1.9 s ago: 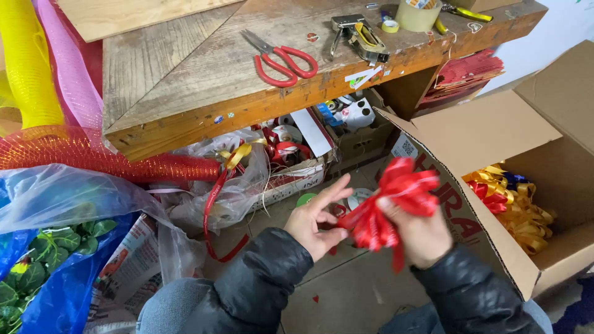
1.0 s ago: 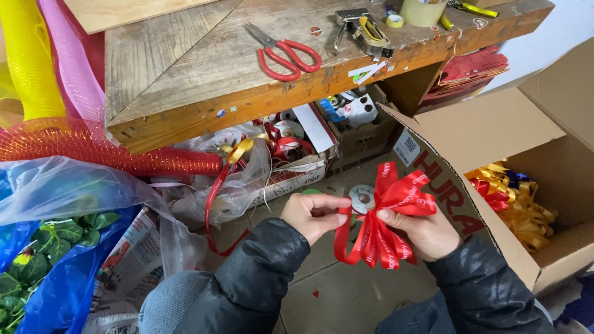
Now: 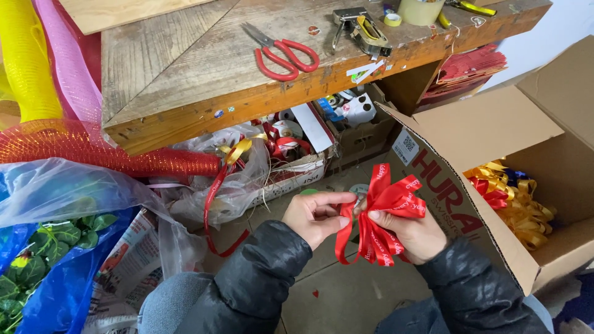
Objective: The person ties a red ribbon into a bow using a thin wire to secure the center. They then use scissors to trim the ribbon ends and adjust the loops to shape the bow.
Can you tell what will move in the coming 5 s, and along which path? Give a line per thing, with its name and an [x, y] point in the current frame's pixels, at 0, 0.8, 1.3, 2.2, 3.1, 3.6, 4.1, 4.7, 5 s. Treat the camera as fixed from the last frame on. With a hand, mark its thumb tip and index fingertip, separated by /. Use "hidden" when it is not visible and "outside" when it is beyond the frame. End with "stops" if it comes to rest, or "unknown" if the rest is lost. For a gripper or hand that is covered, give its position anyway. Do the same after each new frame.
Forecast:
red ribbon bow: [377, 213] [365, 210] [361, 212] [300, 180] [260, 185] [227, 176] [217, 163] [280, 177] [239, 160]
green leaf sprig: [353, 227] [353, 227] [353, 227] [353, 227] [353, 227] [331, 239] [306, 219] [301, 232] [338, 234]
left hand: [348, 219]/[352, 193] [344, 213]/[344, 188] [353, 216]/[344, 204] [299, 181]/[298, 177] [254, 183]/[258, 182] [219, 175]/[229, 176] [212, 165]/[221, 159] [276, 175]/[277, 169] [237, 161]/[236, 157]
right hand: [354, 210]/[360, 207] [345, 207]/[353, 198] [351, 212]/[352, 202] [364, 191]/[363, 192] [339, 223]/[343, 229] [331, 226]/[332, 232] [311, 204]/[305, 207] [320, 195]/[304, 201] [348, 199]/[343, 208]

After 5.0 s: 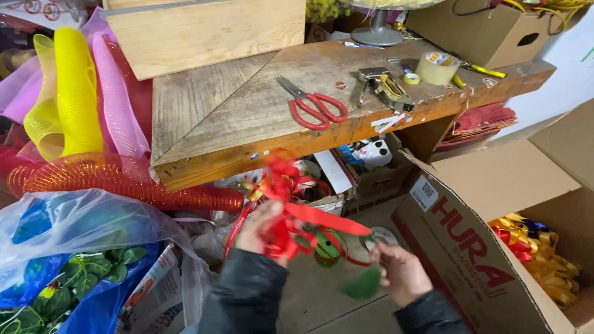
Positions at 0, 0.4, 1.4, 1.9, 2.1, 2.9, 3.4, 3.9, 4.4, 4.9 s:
red ribbon bow: [282, 206] [246, 197] [251, 195] [248, 196] [249, 196] [300, 211] [348, 237] [350, 235] [347, 233] [371, 253]
red-handled scissors: [311, 103] [306, 103] [371, 309] [366, 272] [341, 144] [316, 112] stops
thin gold wire tie: hidden hidden hidden hidden hidden [375, 221] [388, 234] [359, 226] [369, 232] [354, 265]
green leaf sprig: [363, 282] [381, 299] stops
left hand: [280, 207]/[279, 202] [246, 196]/[250, 196] [249, 198]/[254, 192] [243, 199]/[249, 194] [247, 199]/[248, 195] [290, 212]/[291, 205] [343, 238]/[342, 232] [341, 237]/[334, 229] [341, 236]/[338, 230] [349, 250]/[355, 245]
right hand: [376, 246]/[371, 255] [318, 110]/[323, 101] [385, 313]/[379, 312] [366, 259]/[352, 293] [343, 155]/[360, 161] [372, 226]/[363, 225] [377, 237]/[368, 239] [390, 236]/[377, 228] [390, 243]/[376, 234] [362, 261]/[357, 243]

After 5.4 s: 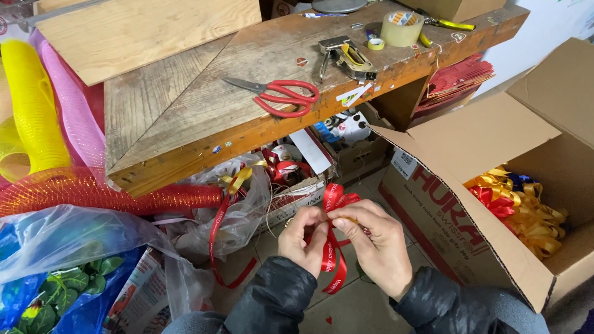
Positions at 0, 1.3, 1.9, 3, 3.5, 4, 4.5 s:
red ribbon bow: [332, 225] [324, 227] [330, 231] [346, 233] [343, 223] [334, 219] [345, 222]
thin gold wire tie: [348, 224] [339, 218] [343, 234] [358, 201] [356, 220] [348, 204] [363, 240]
left hand: [323, 225]/[325, 220] [316, 218]/[318, 208] [324, 222]/[325, 211] [342, 224]/[341, 217] [344, 234]/[349, 231] [329, 224]/[323, 226] [337, 230]/[332, 237]
right hand: [337, 223]/[329, 214] [336, 226]/[333, 215] [341, 230]/[333, 228] [351, 218]/[348, 217] [356, 212]/[359, 218] [352, 226]/[363, 196] [351, 222]/[351, 234]

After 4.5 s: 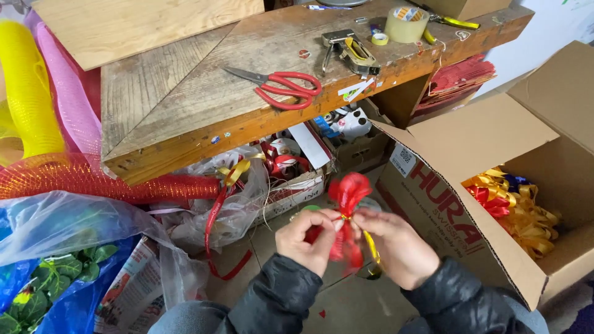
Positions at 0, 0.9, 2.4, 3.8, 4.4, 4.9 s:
red ribbon bow: [347, 216] [347, 227] [343, 217] [336, 215] [269, 189] [244, 182]
red-handled scissors: [277, 86] [277, 86] [277, 86] [277, 86] [264, 82] [267, 85]
thin gold wire tie: [364, 234] [353, 222] [345, 215] [337, 217] hidden hidden
left hand: [338, 224]/[333, 230] [344, 226]/[332, 228] [339, 223]/[330, 231] [331, 224]/[330, 220] [259, 194]/[255, 187] [235, 191]/[232, 182]
right hand: [353, 217]/[352, 228] [374, 205]/[353, 195] [375, 215]/[367, 211] [342, 223]/[341, 211] [263, 104]/[259, 103] [252, 101]/[248, 91]

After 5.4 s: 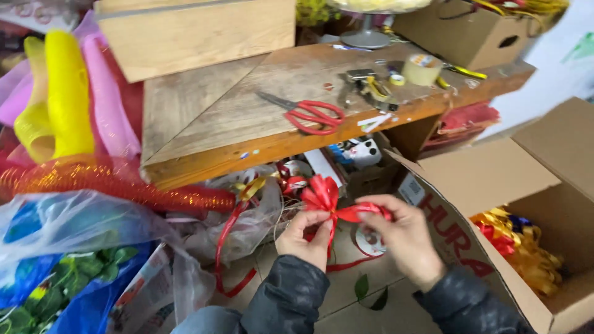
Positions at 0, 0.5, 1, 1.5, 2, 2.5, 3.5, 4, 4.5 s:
red ribbon bow: [331, 209] [375, 242] [362, 245] [364, 248] [365, 249] [356, 238] [366, 245] stops
left hand: [328, 222]/[329, 217] [367, 239]/[341, 219] [362, 242]/[355, 236] [364, 247]/[360, 240] [378, 248]/[365, 239] [359, 234]/[352, 229] [351, 235]/[354, 232] [365, 248]/[368, 241] [363, 246]/[362, 239]
right hand: [356, 217]/[352, 203] [380, 231]/[373, 222] [376, 233]/[366, 231] [377, 231]/[372, 234] [380, 226]/[372, 222] [375, 255]/[365, 222] [374, 241]/[373, 240] [373, 242]/[368, 234] [376, 232]/[369, 233]

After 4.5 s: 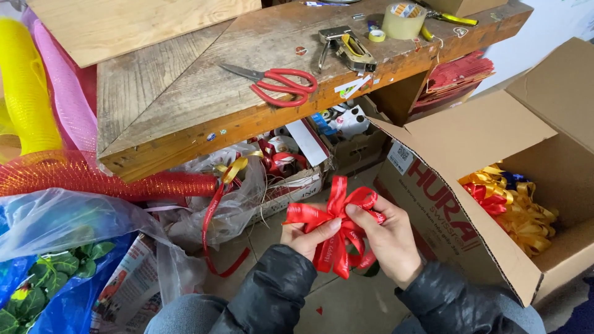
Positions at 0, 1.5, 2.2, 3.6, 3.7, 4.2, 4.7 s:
red ribbon bow: [340, 223] [339, 213] [370, 189] [260, 177] [266, 184] [279, 190] [286, 192]
red-handled scissors: [272, 83] [272, 83] [272, 83] [363, 200] [352, 230] [339, 246] [346, 249]
left hand: [338, 222]/[337, 214] [336, 223]/[326, 198] [331, 239]/[330, 232] [291, 210]/[268, 159] [296, 216]/[275, 162] [310, 226]/[297, 166] [311, 225]/[300, 167]
right hand: [351, 206]/[344, 208] [363, 213]/[363, 175] [400, 168]/[396, 158] [356, 229]/[348, 187] [366, 246]/[341, 218] [360, 258]/[330, 236] [362, 260]/[335, 234]

